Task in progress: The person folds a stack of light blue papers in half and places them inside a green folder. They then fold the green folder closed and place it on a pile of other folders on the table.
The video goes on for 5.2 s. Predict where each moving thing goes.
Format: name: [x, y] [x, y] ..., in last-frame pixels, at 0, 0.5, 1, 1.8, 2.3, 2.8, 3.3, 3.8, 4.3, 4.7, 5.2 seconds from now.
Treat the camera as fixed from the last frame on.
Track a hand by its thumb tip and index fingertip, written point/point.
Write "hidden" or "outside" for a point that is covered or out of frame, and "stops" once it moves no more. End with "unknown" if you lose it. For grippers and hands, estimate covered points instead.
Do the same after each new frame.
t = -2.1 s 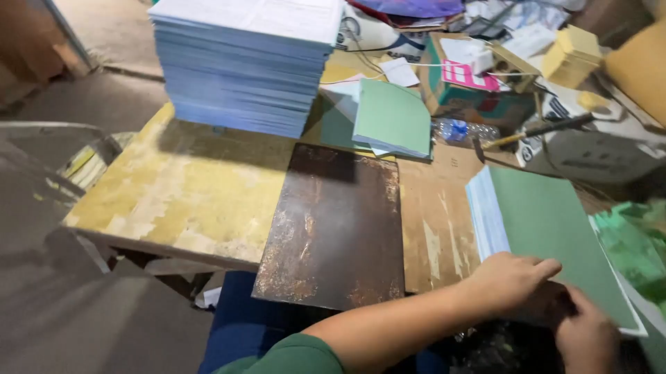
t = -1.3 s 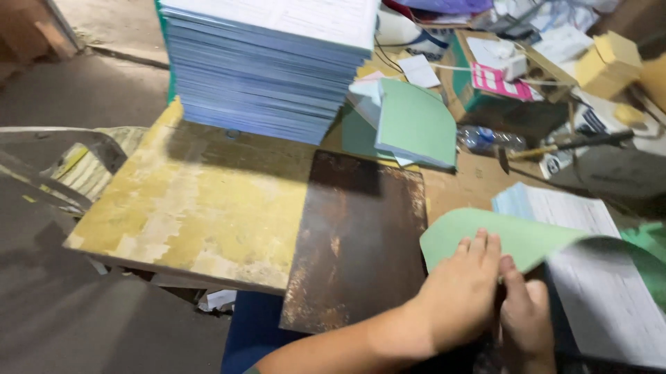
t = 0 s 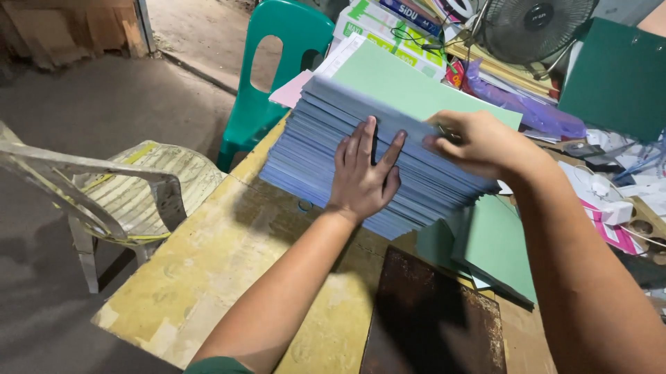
green cover sheet: [414, 91] [413, 77] [413, 77] [412, 91] [414, 87] stops
bundle of light blue papers: [395, 108] [402, 93] [401, 94] [397, 106] [398, 99] stops
left hand: [397, 165]/[405, 134] [389, 166]/[399, 139] [391, 163]/[388, 139] [391, 170]/[402, 140] [390, 169]/[400, 142] [396, 159]/[395, 125] [394, 163]/[393, 131] [395, 160]/[397, 130] [391, 159]/[397, 130] [391, 161]/[392, 131] [390, 162]/[395, 135]
right hand: [438, 141]/[428, 125] [438, 125]/[468, 138] [439, 125]/[466, 141] [438, 149]/[440, 140] [433, 140]/[452, 148] [427, 148]/[448, 146] [431, 137]/[453, 147] [427, 135]/[440, 146] [429, 137]/[439, 144] [425, 133]/[437, 143] [428, 134]/[444, 148]

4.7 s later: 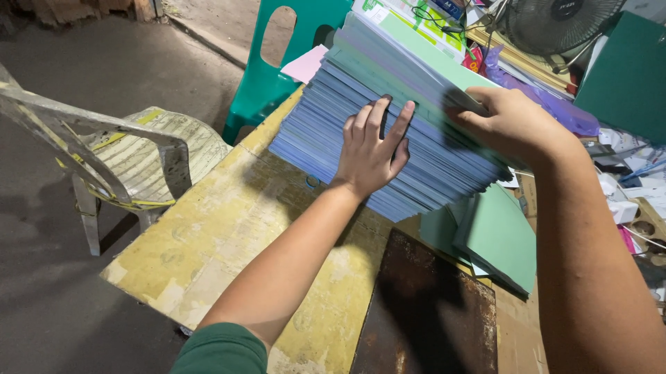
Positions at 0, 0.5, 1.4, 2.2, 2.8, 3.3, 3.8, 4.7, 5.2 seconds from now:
green cover sheet: [437, 59] [439, 59] [437, 60] [438, 61] [450, 53] [452, 55] [448, 57] [439, 65] [438, 65]
bundle of light blue papers: [418, 72] [422, 71] [421, 73] [423, 75] [432, 68] [434, 68] [431, 71] [421, 78] [421, 80]
left hand: [405, 140]/[410, 107] [404, 140]/[412, 111] [399, 139]/[407, 112] [399, 140]/[408, 114] [402, 131]/[407, 107] [398, 131]/[399, 110] [395, 132]/[398, 113] [397, 134]/[410, 108] [398, 132]/[402, 107]
right hand: [446, 110]/[456, 123] [449, 111]/[463, 128] [450, 113]/[472, 127] [455, 116]/[461, 123] [463, 101]/[461, 115] [463, 104]/[492, 129] [465, 106]/[492, 130] [448, 114]/[469, 128] [448, 109]/[473, 128]

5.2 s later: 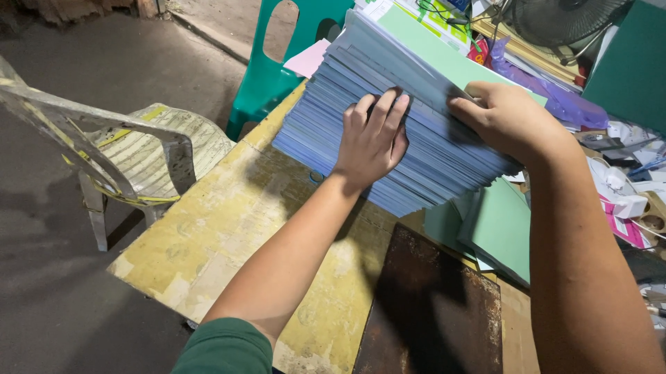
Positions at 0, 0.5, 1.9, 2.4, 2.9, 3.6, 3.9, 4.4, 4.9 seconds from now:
green cover sheet: [442, 57] [441, 57] [442, 62] [455, 54] [440, 59] [443, 50] [441, 52] [458, 54] [456, 51]
bundle of light blue papers: [425, 73] [423, 73] [424, 78] [434, 65] [421, 81] [426, 68] [424, 71] [438, 70] [434, 71]
left hand: [401, 126]/[406, 100] [400, 127]/[411, 102] [402, 131]/[409, 110] [399, 135]/[405, 111] [402, 124]/[403, 91] [401, 130]/[408, 102] [402, 132]/[418, 95] [398, 139]/[411, 111] [398, 136]/[416, 96]
right hand: [452, 102]/[478, 121] [451, 110]/[472, 124] [439, 122]/[462, 112] [461, 105]/[478, 118] [444, 135]/[461, 112] [458, 110]/[465, 114] [445, 135]/[467, 112] [473, 114]/[469, 116] [464, 110]/[461, 100]

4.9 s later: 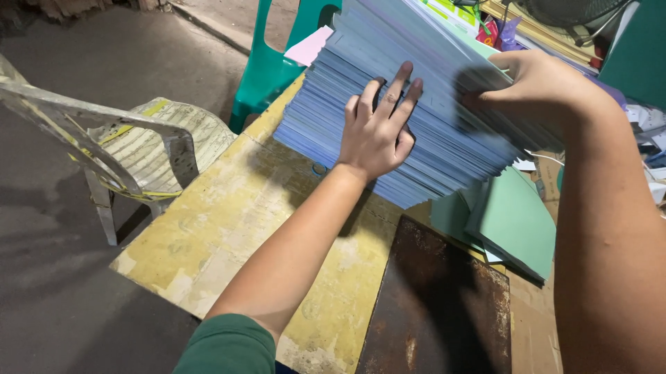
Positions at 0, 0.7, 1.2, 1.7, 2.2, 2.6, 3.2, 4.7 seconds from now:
green cover sheet: [463, 33] [455, 32] [456, 34] [445, 40] [441, 40] [439, 43] [432, 42] [431, 44]
bundle of light blue papers: [439, 56] [436, 51] [436, 54] [430, 63] [429, 61] [426, 64] stops
left hand: [401, 126]/[420, 83] [406, 123]/[414, 88] [406, 123]/[418, 93] [407, 123]/[418, 80] [410, 122]/[414, 88] [403, 120]/[411, 95] [402, 127]/[410, 99] [402, 126]/[413, 101]
right hand: [471, 97]/[468, 87] [476, 93]/[500, 108] [471, 90]/[484, 109] [463, 104]/[490, 119] [461, 106]/[494, 114] [461, 122]/[478, 103] [446, 116]/[469, 98] [448, 113]/[469, 108]

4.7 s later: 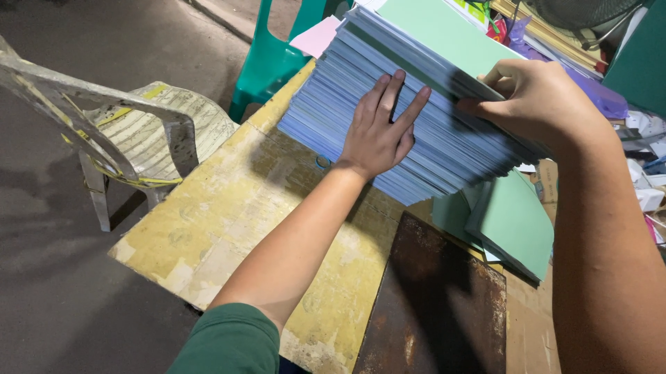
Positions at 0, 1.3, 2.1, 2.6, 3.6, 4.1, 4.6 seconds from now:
green cover sheet: [447, 37] hidden outside outside outside outside outside
bundle of light blue papers: [437, 58] [453, 23] outside outside outside outside outside
left hand: [411, 120]/[426, 95] [410, 119]/[422, 93] outside/[438, 370] outside outside outside/[404, 334] outside
right hand: [461, 110]/[482, 105] [502, 67]/[518, 64] outside outside outside outside outside

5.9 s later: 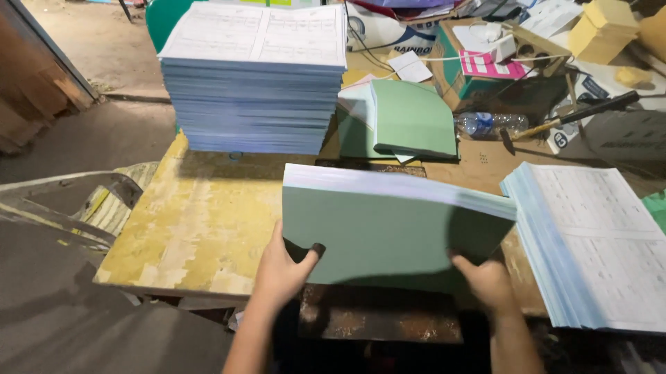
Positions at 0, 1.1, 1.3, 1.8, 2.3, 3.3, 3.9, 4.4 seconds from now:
green cover sheet: [390, 239] [379, 236] [384, 223] [365, 243] [379, 255] [374, 248] [388, 221] [380, 223]
bundle of light blue papers: [392, 226] [378, 223] [384, 200] [366, 230] [380, 226] [374, 233] [388, 200] [380, 209]
left hand: [319, 247]/[300, 220] [321, 261]/[329, 223] [299, 253]/[295, 237] [308, 236]/[280, 219] [304, 257]/[279, 224] [302, 245]/[285, 216] [303, 239]/[303, 221] [316, 238]/[299, 213]
right hand: [452, 257]/[468, 266] [422, 256]/[429, 224] [453, 262]/[461, 256] [431, 245]/[447, 244] [464, 269]/[479, 241] [459, 258]/[468, 210] [471, 252]/[473, 242] [431, 232]/[446, 233]

